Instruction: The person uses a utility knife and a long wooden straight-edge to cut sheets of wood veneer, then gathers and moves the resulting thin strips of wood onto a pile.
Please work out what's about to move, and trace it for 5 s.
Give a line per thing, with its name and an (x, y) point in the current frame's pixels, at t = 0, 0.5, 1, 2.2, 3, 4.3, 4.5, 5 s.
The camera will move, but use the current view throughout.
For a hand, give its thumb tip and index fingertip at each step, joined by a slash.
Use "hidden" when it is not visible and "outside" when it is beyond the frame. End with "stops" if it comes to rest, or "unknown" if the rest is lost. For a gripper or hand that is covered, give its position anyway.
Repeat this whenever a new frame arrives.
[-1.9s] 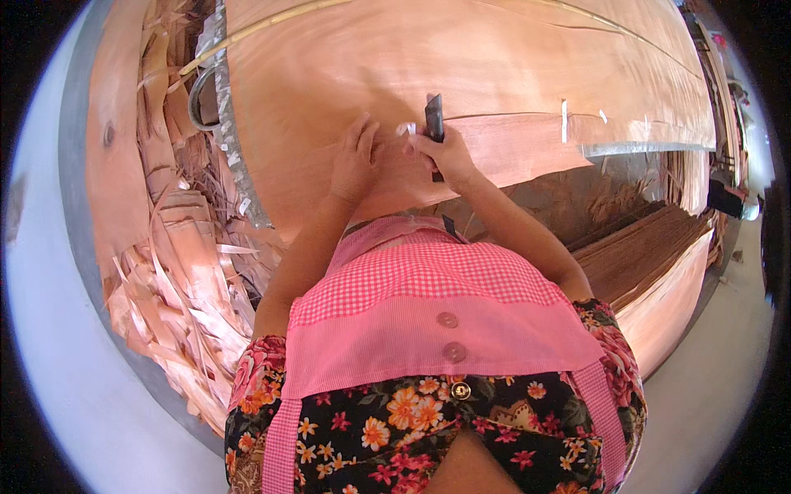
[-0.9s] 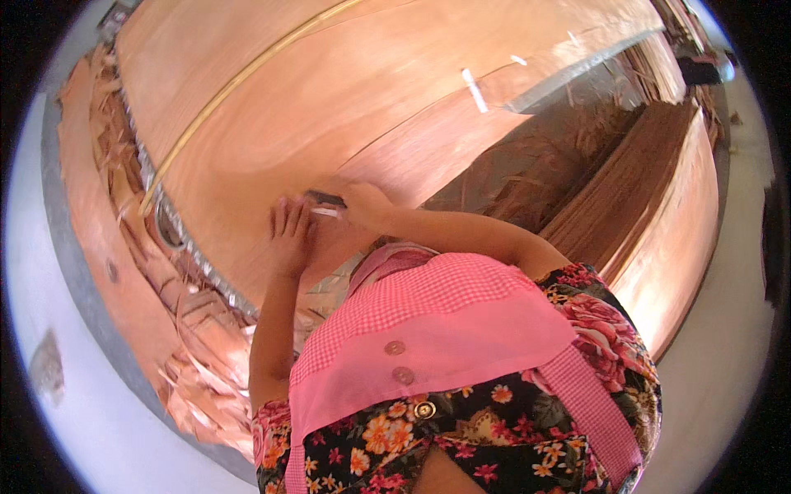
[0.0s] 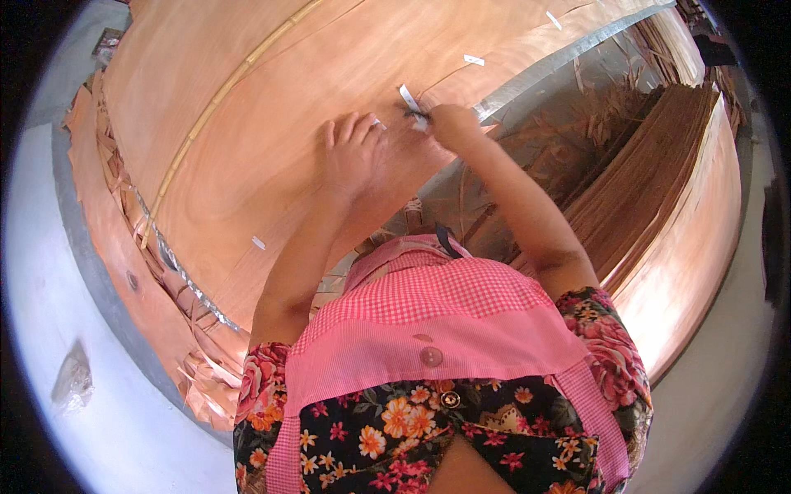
black utility knife: (420, 116) (466, 171) (267, 288) (263, 282) (244, 287) (233, 272) (254, 298) (284, 269)
large taped wood veneer sheet: (315, 93) (315, 93) (315, 93) (315, 93) (315, 93) (315, 93) (315, 93) (324, 108)
white tape strip: (409, 100) (438, 158) (261, 298) (215, 289) stops
white tape strip: hidden hidden hidden (206, 295) (240, 297) (229, 291) (228, 300) (228, 300)
left hand: (383, 145)/(377, 126) (394, 151)/(375, 111) (246, 297)/(240, 286) (217, 302)/(209, 290) (242, 298)/(248, 297) (255, 309)/(236, 297) (249, 321)/(218, 304) (254, 303)/(230, 288)
right hand: (425, 127)/(436, 127) (443, 173)/(441, 174) (258, 302)/(267, 296) (256, 291)/(259, 286) (238, 296)/(245, 294) (230, 285)/(223, 264) (255, 300)/(254, 290) (294, 267)/(288, 262)

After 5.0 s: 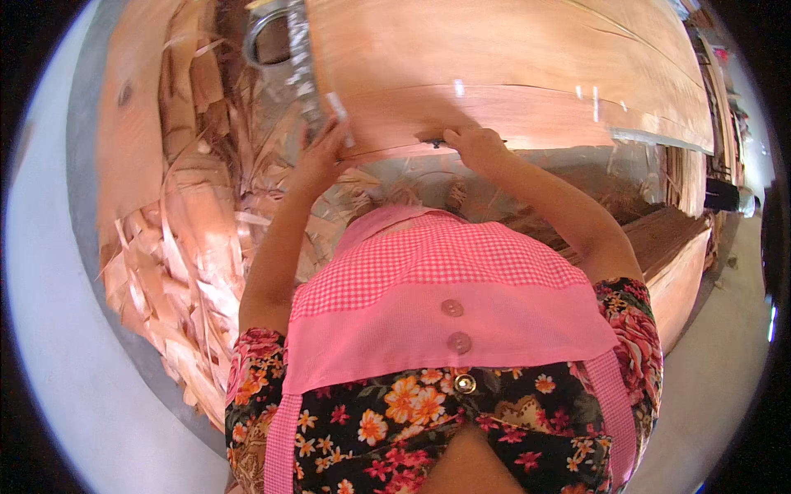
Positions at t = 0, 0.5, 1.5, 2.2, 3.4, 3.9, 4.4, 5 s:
black utility knife: (440, 142) (540, 128) (451, 80) (390, 39) outside outside (391, 16) (430, 32)
long bamboo pole: (599, 15) (599, 15) (599, 15) (599, 15) outside outside outside (320, 57)
large taped wood veneer sheet: (525, 59) (509, 58) (505, 15) (505, 15) (507, 11) (555, 57) (546, 41) (575, 76)
left hand: (350, 162)/(347, 122) (427, 153)/(451, 130) (352, 224)/(349, 208) (219, 142)/(220, 141) outside outside outside (279, 42)/outside
right hand: (458, 145)/(452, 137) (549, 129)/(544, 126) (467, 80)/(461, 59) (389, 40)/(396, 23) outside outside (380, 7)/(375, 13) (418, 11)/(415, 13)

